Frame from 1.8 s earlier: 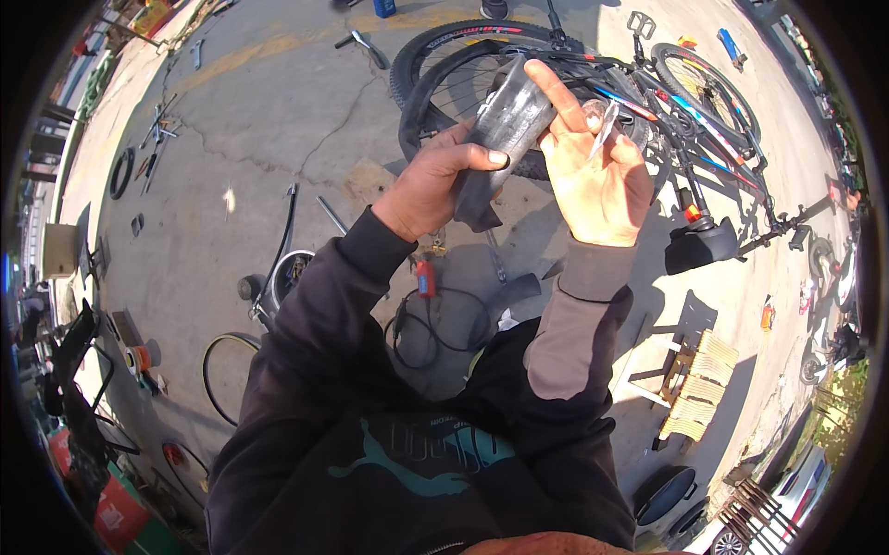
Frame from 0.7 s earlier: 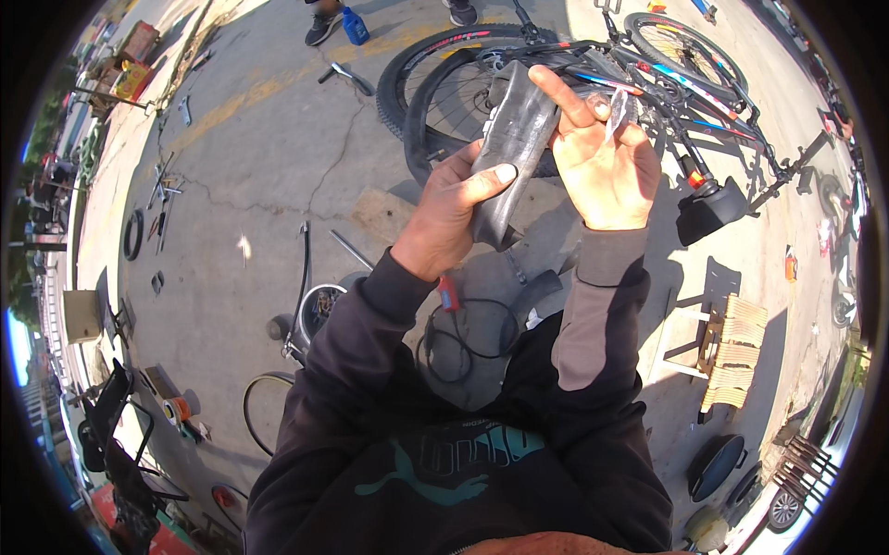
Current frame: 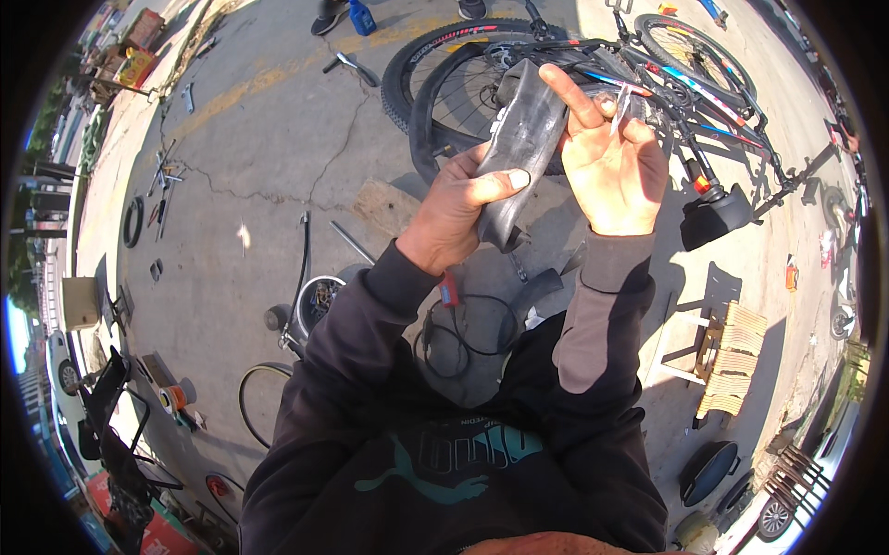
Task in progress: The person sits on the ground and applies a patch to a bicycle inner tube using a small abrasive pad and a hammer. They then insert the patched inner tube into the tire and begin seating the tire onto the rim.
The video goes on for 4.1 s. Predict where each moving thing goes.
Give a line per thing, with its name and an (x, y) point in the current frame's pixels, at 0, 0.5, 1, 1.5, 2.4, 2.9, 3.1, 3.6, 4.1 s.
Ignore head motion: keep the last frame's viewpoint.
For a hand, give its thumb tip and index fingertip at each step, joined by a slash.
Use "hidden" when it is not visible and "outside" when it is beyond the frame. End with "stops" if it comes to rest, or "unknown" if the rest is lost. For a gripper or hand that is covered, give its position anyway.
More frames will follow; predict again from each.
black bicycle inner tube: (524, 139) (529, 137) (523, 136) (523, 130) (508, 124) (509, 130) (506, 132) (504, 134) (499, 138)
orange tube patch with clear film: (621, 110) (620, 110) (616, 111) (623, 110) (594, 119) (579, 131) (572, 131) (559, 130) (550, 137)
left hand: (521, 178)/(525, 150) (528, 188)/(536, 160) (524, 189)/(529, 151) (523, 178)/(522, 146) (490, 149)/(458, 110) (468, 135)/(463, 122) (467, 134)/(462, 120) (466, 134)/(458, 127) (463, 143)/(452, 136)
right hand: (641, 120)/(611, 108) (641, 124)/(613, 107) (636, 118)/(606, 105) (645, 124)/(613, 107) (626, 126)/(580, 117) (612, 130)/(565, 116) (595, 123)/(558, 118) (577, 126)/(546, 120) (570, 124)/(543, 115)

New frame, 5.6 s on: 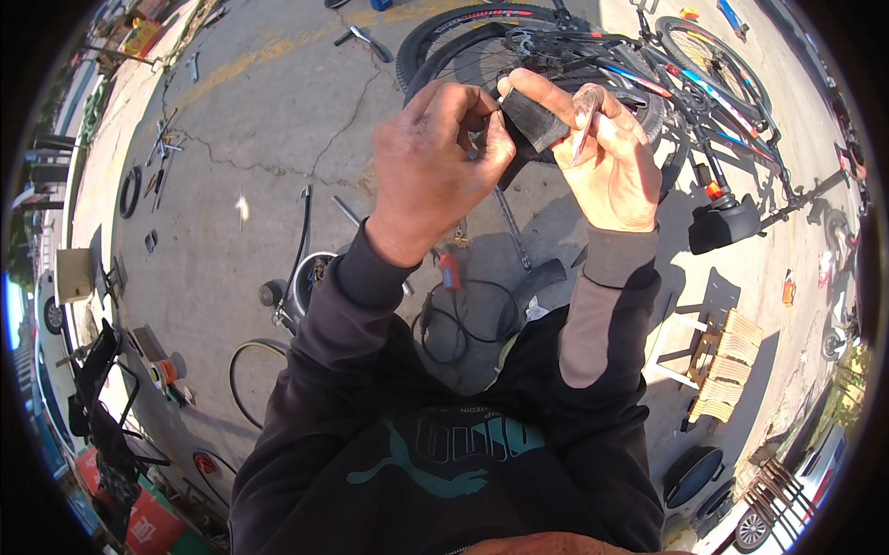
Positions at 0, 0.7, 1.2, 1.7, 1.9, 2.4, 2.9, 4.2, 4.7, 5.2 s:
black bicycle inner tube: (532, 122) (535, 121) (535, 121) (529, 121) (525, 124) (529, 123) (532, 124) (534, 144) (544, 151) (537, 153)
orange tube patch with clear film: (583, 128) (597, 124) (589, 124) (577, 123) (572, 124) (578, 124) (598, 119) (595, 108) (654, 97) (574, 101)
left hand: (492, 118)/(483, 112) (476, 111)/(475, 96) (494, 116)/(489, 110) (492, 122)/(486, 112) (484, 121)/(480, 112) (485, 121)/(482, 109) (473, 110)/(471, 105) (519, 207)/(537, 124) (524, 218)/(543, 107) (522, 210)/(550, 102)
right hand: (603, 114)/(578, 118) (614, 114)/(587, 114) (612, 116)/(579, 111) (594, 114)/(569, 101) (590, 117)/(566, 100) (597, 117)/(574, 101) (619, 115)/(585, 106) (621, 107)/(597, 104) (675, 111)/(675, 100) (596, 120)/(603, 111)

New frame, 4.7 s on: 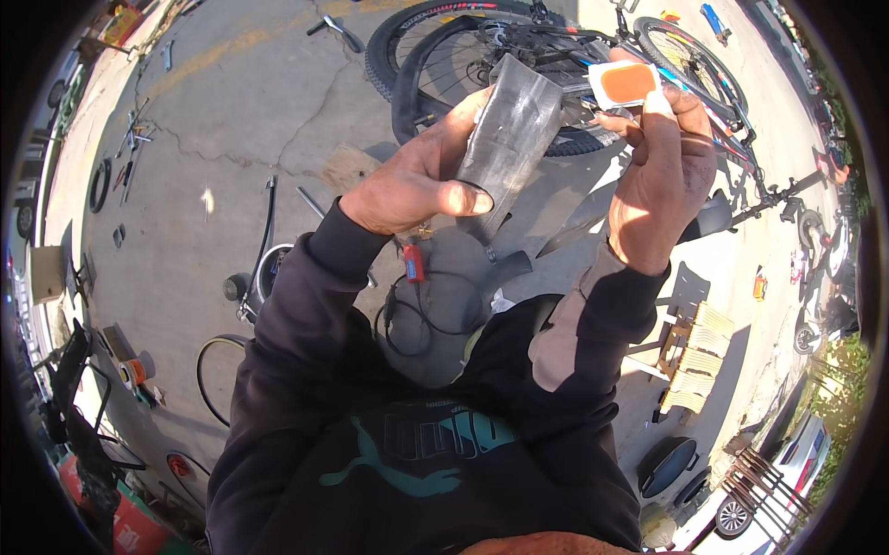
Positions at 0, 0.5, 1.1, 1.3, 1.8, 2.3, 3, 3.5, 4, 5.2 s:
black bicycle inner tube: (508, 136) (501, 138) (495, 140) (495, 141) (490, 143) (489, 142) (485, 141) (484, 142) (478, 143) (359, 119)
orange tube patch with clear film: (625, 83) (540, 84) (524, 86) (523, 87) (514, 89) (510, 92) (494, 95) (490, 97) (485, 100) hidden
left hand: (486, 204)/(509, 93) (483, 195)/(517, 88) (482, 192)/(520, 91) (483, 196)/(520, 93) (483, 193)/(519, 99) (480, 192)/(518, 98) (481, 193)/(509, 86) (482, 194)/(510, 87) (479, 192)/(504, 82) (345, 51)/(330, 28)
right hand: (647, 98)/(648, 87) (563, 104)/(570, 94) (545, 98)/(554, 93) (543, 99)/(555, 92) (535, 103)/(541, 97) (532, 104)/(534, 99) (521, 111)/(515, 100) (517, 115)/(512, 106) (511, 124)/(508, 110) (345, 33)/(327, 38)

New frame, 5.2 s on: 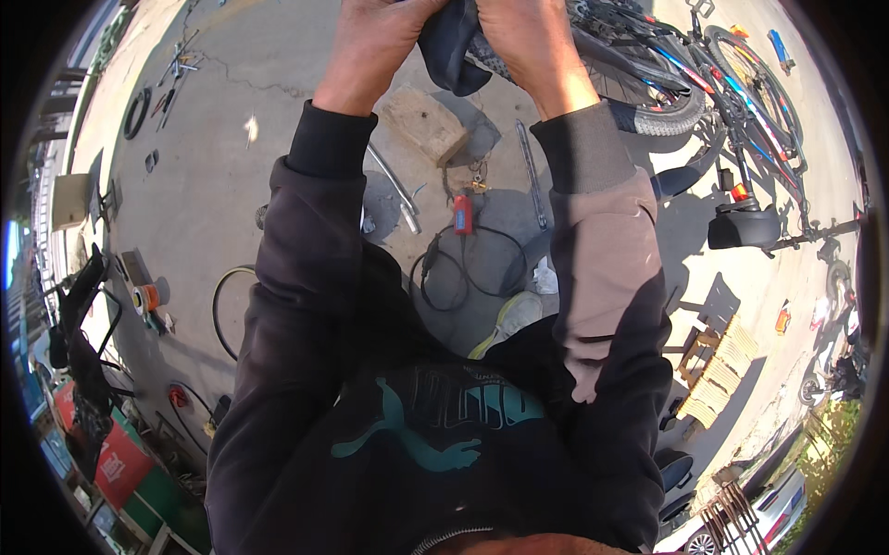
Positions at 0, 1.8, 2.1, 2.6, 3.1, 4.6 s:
black bicycle inner tube: (451, 42) (444, 110) (447, 117) (444, 122) (434, 121) (447, 121)
wooden-handled hammer: hidden (553, 280) (553, 280) (553, 280) (585, 327) (423, 119)
left hand: outside (433, 127)/(419, 109) (430, 130)/(429, 122) (440, 138)/(434, 114) (419, 136)/(418, 106) (450, 152)/(441, 107)
right hand: outside (436, 143)/(455, 153) (437, 141)/(466, 140) (441, 140)/(460, 134) (577, 308)/(589, 324) (448, 139)/(469, 141)

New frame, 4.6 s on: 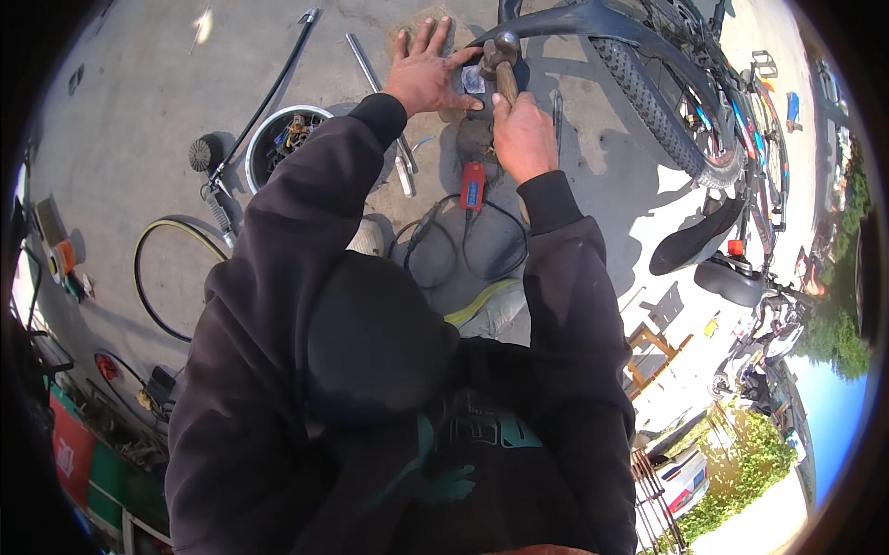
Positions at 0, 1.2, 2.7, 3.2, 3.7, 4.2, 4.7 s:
black bicycle inner tube: (482, 67) (494, 44) (493, 47) (488, 44) (481, 60) (475, 63) hidden
wooden-handled hammer: (506, 79) (487, 91) (491, 111) (498, 100) (508, 97) (511, 83) (513, 83)
right hand: (495, 98)/(517, 108) (483, 108)/(506, 121) (484, 120)/(508, 126) (483, 115)/(507, 123) (490, 120)/(508, 129) (494, 103)/(509, 116) (495, 98)/(515, 110)

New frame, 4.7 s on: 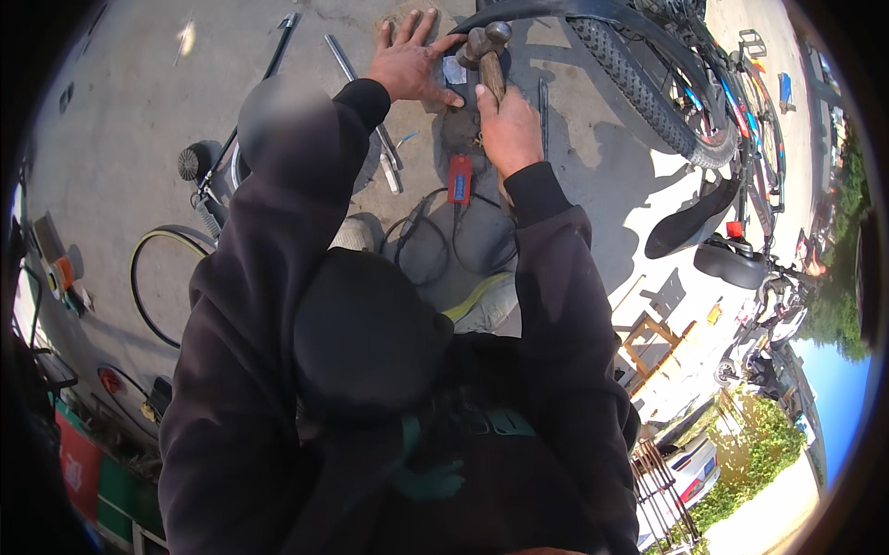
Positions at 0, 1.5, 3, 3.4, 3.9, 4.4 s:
black bicycle inner tube: hidden (477, 32) hidden (476, 35) (467, 58) (464, 57)
wooden-handled hammer: (490, 69) (478, 76) (486, 80) (474, 85) (495, 70) (481, 59)
right hand: (478, 89)/(499, 100) (471, 88)/(496, 100) (475, 106)/(500, 114) (465, 100)/(492, 108) (479, 88)/(500, 105) (473, 91)/(498, 97)

